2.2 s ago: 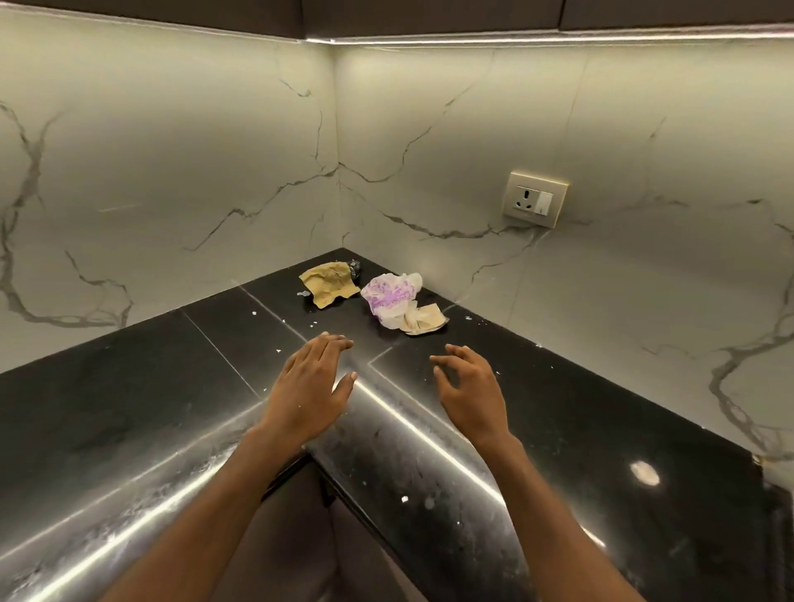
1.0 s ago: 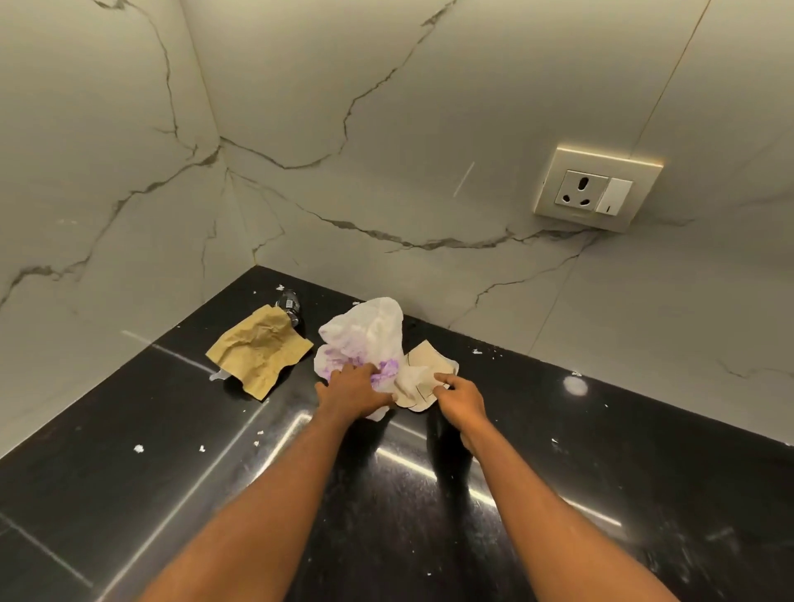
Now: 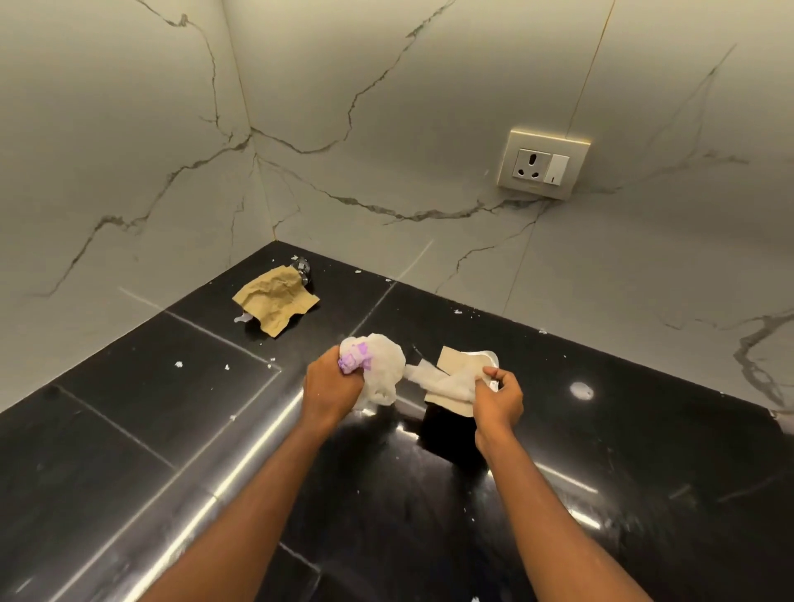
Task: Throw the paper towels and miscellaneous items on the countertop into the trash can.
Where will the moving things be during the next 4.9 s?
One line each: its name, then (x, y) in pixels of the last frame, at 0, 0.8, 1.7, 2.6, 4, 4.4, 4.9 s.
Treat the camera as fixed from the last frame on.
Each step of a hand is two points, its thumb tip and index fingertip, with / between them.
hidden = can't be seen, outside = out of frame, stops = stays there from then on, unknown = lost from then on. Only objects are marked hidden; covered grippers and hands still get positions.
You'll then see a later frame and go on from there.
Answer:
white and purple crumpled wrapper: (373, 366) (400, 576) outside outside outside stops
beige and white paper towel bunch: (457, 379) (507, 512) outside outside outside stops
left hand: (358, 367)/(359, 361) (377, 545)/(391, 518) outside outside outside outside (283, 544)/(278, 487)
right hand: (481, 379)/(483, 370) (533, 511)/(529, 495) outside outside outside outside (384, 529)/(387, 492)

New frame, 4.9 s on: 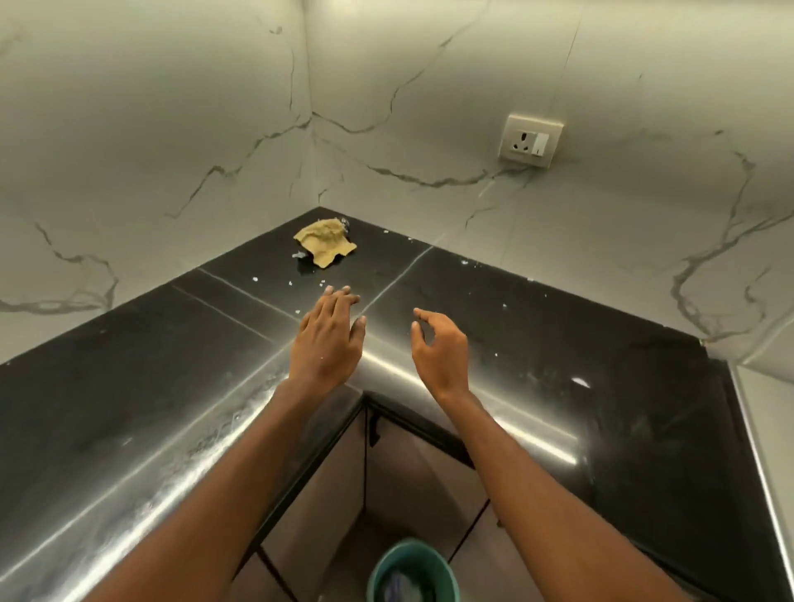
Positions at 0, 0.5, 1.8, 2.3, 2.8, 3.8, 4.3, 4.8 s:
crumpled brown paper: (325, 241) (325, 241) (331, 250) (303, 259) (312, 270) (363, 364) (333, 434) (396, 537)
small dark bottle: (344, 225) (344, 225) (344, 225) (340, 220) (358, 241) (416, 340) (411, 420) (445, 541)
left hand: (361, 318)/(356, 296) (369, 267)/(359, 248) (318, 235)/(312, 229) (288, 241)/(285, 240) (298, 253)/(292, 248) (385, 347)/(350, 336) (341, 425)/(329, 409) (383, 517)/(370, 516)
right hand: (416, 323)/(417, 310) (417, 268)/(419, 254) (356, 224)/(357, 220) (334, 226)/(351, 224) (352, 246)/(367, 245) (414, 346)/(425, 348) (417, 428)/(412, 422) (439, 546)/(440, 543)

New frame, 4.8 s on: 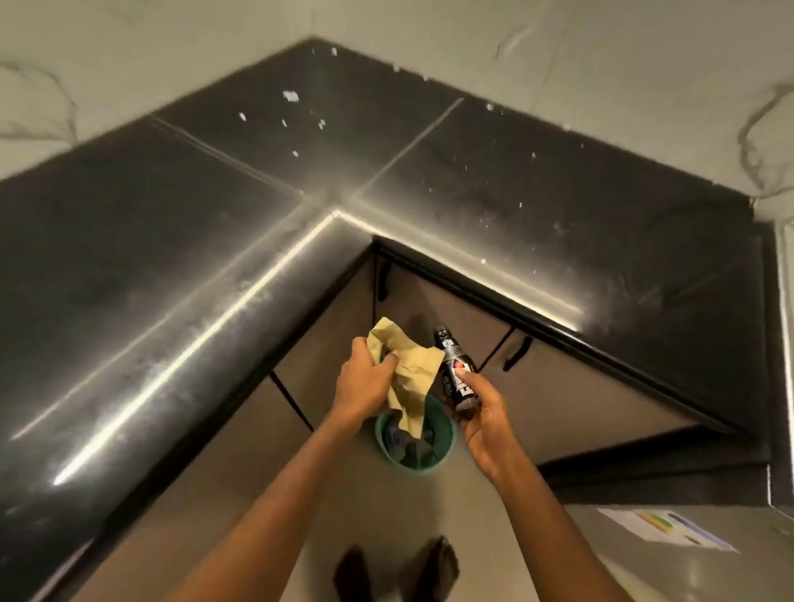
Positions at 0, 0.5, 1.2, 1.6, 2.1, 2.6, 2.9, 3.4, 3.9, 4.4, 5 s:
crumpled brown paper: (407, 370) (408, 432) (415, 431) stops
small dark bottle: (457, 371) (440, 436) (432, 434) hidden hidden hidden hidden hidden hidden hidden hidden
left hand: (394, 350)/(380, 350) (406, 432)/(390, 423) (407, 430)/(400, 420) (406, 437)/(400, 421) (392, 381)/(383, 366) (348, 242)/(332, 219) (343, 176)/(328, 153) (333, 110)/(315, 93) (296, 85)/(283, 79) (272, 74)/(265, 71) (282, 88)/(276, 84)
right hand: (451, 373)/(450, 375) (437, 436)/(443, 444) (433, 442)/(435, 445) (446, 434)/(442, 435) (440, 370)/(435, 369) (424, 251)/(424, 245) (420, 173)/(421, 167) (401, 99)/(398, 98) (343, 88)/(339, 83) (300, 90)/(288, 79) (317, 99)/(310, 101)

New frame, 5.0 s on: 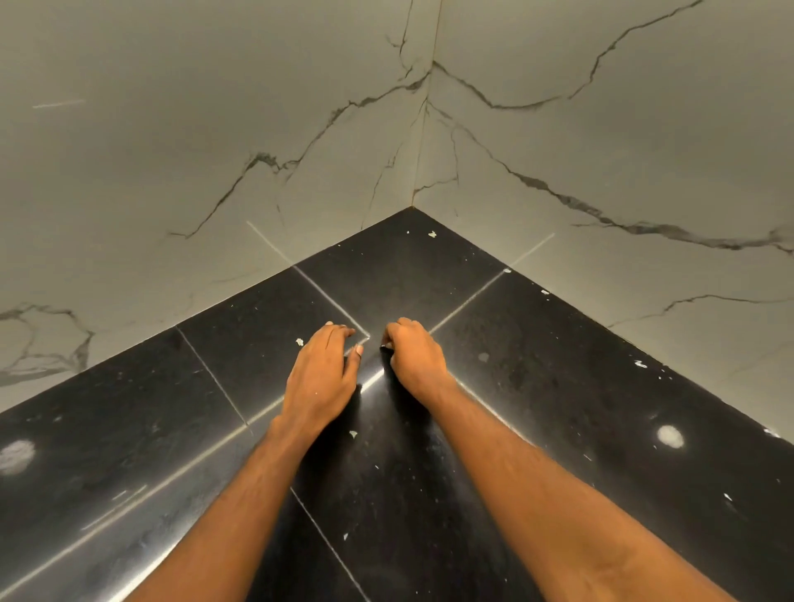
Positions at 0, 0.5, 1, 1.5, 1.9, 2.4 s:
left hand: (358, 347)/(351, 332) (423, 550)/(414, 516) outside outside outside outside
right hand: (401, 346)/(390, 347) (482, 538)/(474, 532) outside outside outside outside

